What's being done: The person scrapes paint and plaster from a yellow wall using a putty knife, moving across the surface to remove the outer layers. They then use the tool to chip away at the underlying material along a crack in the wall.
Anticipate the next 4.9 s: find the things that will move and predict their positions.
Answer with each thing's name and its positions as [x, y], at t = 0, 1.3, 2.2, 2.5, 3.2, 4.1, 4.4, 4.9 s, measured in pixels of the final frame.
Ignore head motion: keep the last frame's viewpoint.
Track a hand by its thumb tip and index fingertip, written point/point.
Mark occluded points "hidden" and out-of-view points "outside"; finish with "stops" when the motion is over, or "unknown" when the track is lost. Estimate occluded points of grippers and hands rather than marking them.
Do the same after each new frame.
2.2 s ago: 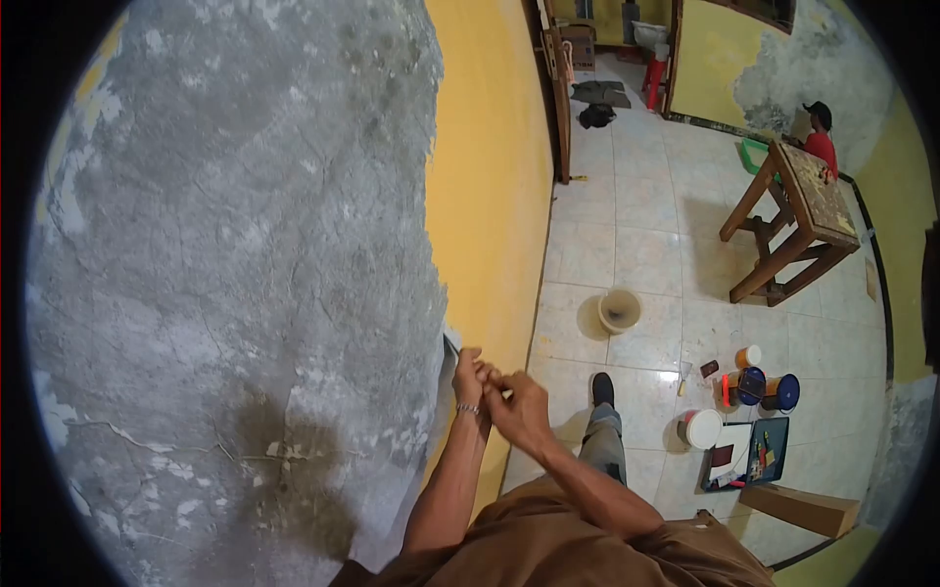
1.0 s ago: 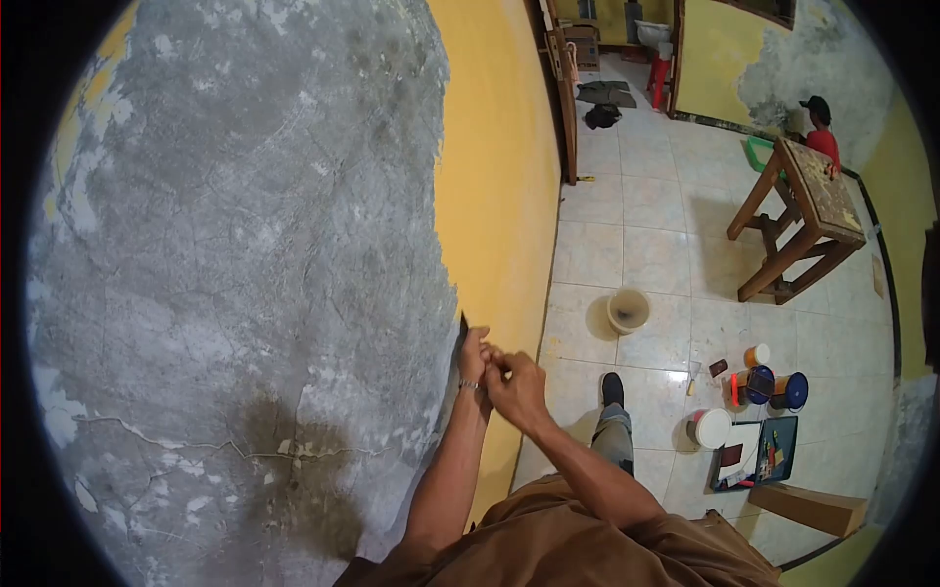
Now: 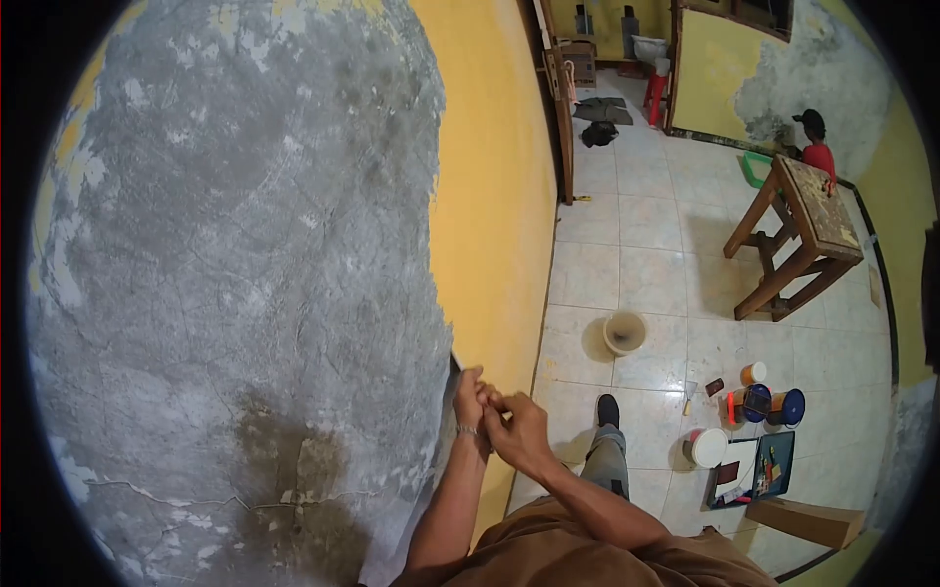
metal putty knife: [461, 368] [465, 362] [461, 361] [469, 361] [480, 387] [473, 376] [476, 377] [487, 401]
left hand: [477, 365]/[476, 385] [487, 358]/[482, 380] [480, 353]/[477, 377] [482, 351]/[485, 371] [494, 375]/[499, 394] [480, 375]/[479, 383] [475, 377]/[482, 388] [490, 396]/[498, 405]
right hand: [497, 409]/[500, 404] [504, 399]/[507, 395] [494, 386]/[500, 386] [503, 386]/[510, 387] [512, 420]/[515, 411] [496, 396]/[503, 393] [497, 396]/[502, 395] [507, 418]/[513, 415]

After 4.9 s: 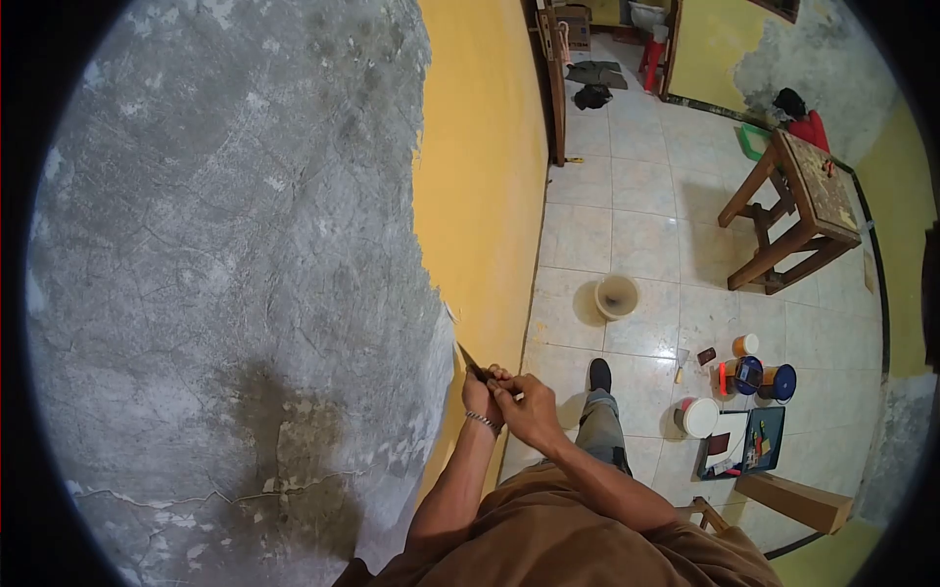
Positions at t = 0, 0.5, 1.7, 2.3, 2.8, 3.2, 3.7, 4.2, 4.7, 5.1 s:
metal putty knife: [477, 370] [466, 365] [473, 360] [464, 344] [466, 348] [471, 334] [467, 328] [462, 321] [459, 318] [460, 326]
left hand: [480, 364]/[488, 374] [466, 364]/[473, 371] [473, 354]/[479, 362] [459, 343]/[475, 353] [470, 339]/[479, 346] [478, 330]/[479, 337] [470, 329]/[476, 338] [463, 317]/[468, 325] stops
right hand: [499, 389]/[505, 385] [488, 389]/[496, 387] [499, 380]/[508, 377] [495, 372]/[502, 368] [488, 362]/[495, 360] [495, 362]/[505, 361] [489, 352]/[498, 349] [484, 344]/[492, 341] [482, 337]/[489, 334] [493, 347]/[499, 342]

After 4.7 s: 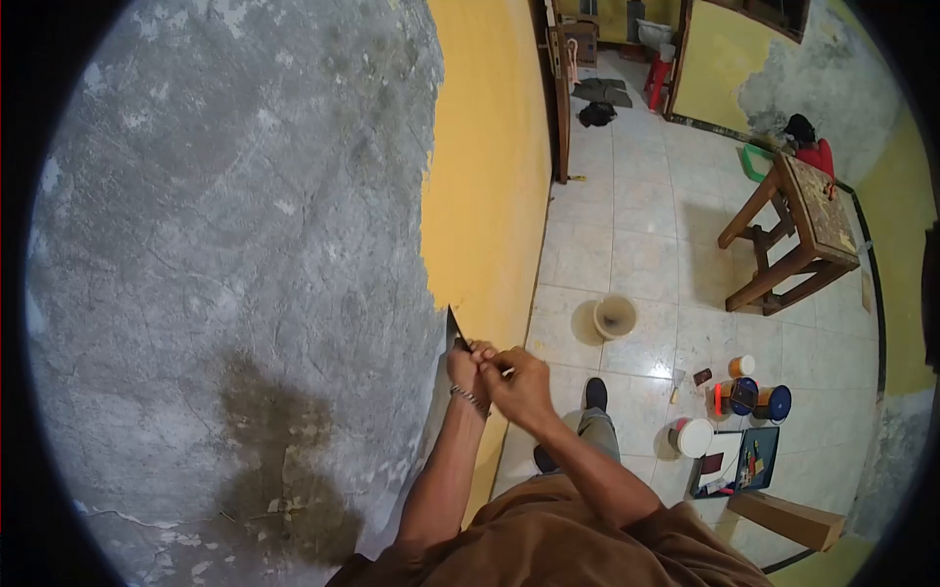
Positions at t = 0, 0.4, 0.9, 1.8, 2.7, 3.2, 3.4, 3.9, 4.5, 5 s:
metal putty knife: [463, 340] [463, 349] [463, 348] [456, 324] [458, 336] [458, 331] [456, 326] [458, 325] [451, 317] [453, 311]
left hand: [470, 337]/[469, 344] [469, 338]/[469, 346] [469, 335]/[469, 346] [467, 318]/[465, 326] [465, 327]/[464, 336] [467, 318]/[464, 324] [465, 320]/[465, 327] [471, 321]/[469, 327] [459, 311]/[456, 318] [460, 307]/[457, 314]
right hand: [485, 361]/[493, 358] [497, 372]/[503, 367] [497, 376]/[502, 370] [489, 355]/[493, 348] [494, 364]/[500, 357] [496, 362]/[502, 357] [499, 364]/[505, 357] [497, 346]/[504, 344] [485, 347]/[492, 343] [490, 343]/[494, 336]

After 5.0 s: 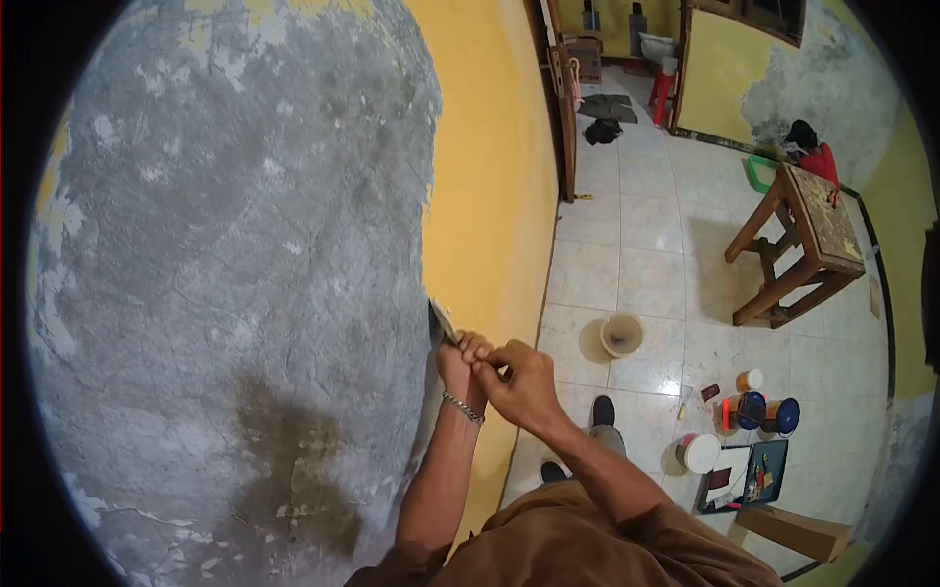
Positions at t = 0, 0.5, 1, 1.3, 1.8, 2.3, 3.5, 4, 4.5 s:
metal putty knife: [452, 336] [488, 365] [468, 392] [460, 394] [489, 296] [495, 397] [475, 380] [489, 385] [470, 390]
left hand: [461, 332]/[458, 338] [480, 356]/[493, 363] [461, 472]/[477, 472] [458, 468]/[475, 464] [457, 453]/[476, 449] [481, 391]/[505, 396] [482, 378]/[490, 380] [489, 385]/[498, 390] [469, 385]/[476, 393]
right hand: [485, 367]/[490, 360] [514, 395]/[518, 387] [482, 416]/[484, 412] [474, 416]/[477, 413] [500, 311]/[505, 306] [520, 422]/[521, 412] [499, 396]/[498, 388] [514, 418]/[514, 403] [493, 418]/[495, 412]

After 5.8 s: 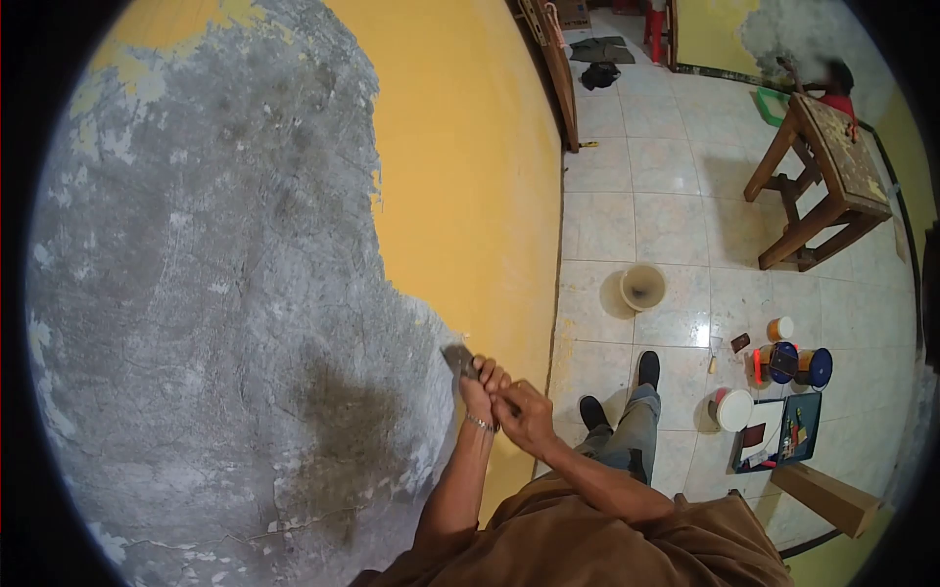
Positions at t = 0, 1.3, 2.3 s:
metal putty knife: [468, 370] [472, 378] [487, 386]
left hand: [476, 358]/[478, 365] [474, 366]/[478, 376] [488, 372]/[503, 371]

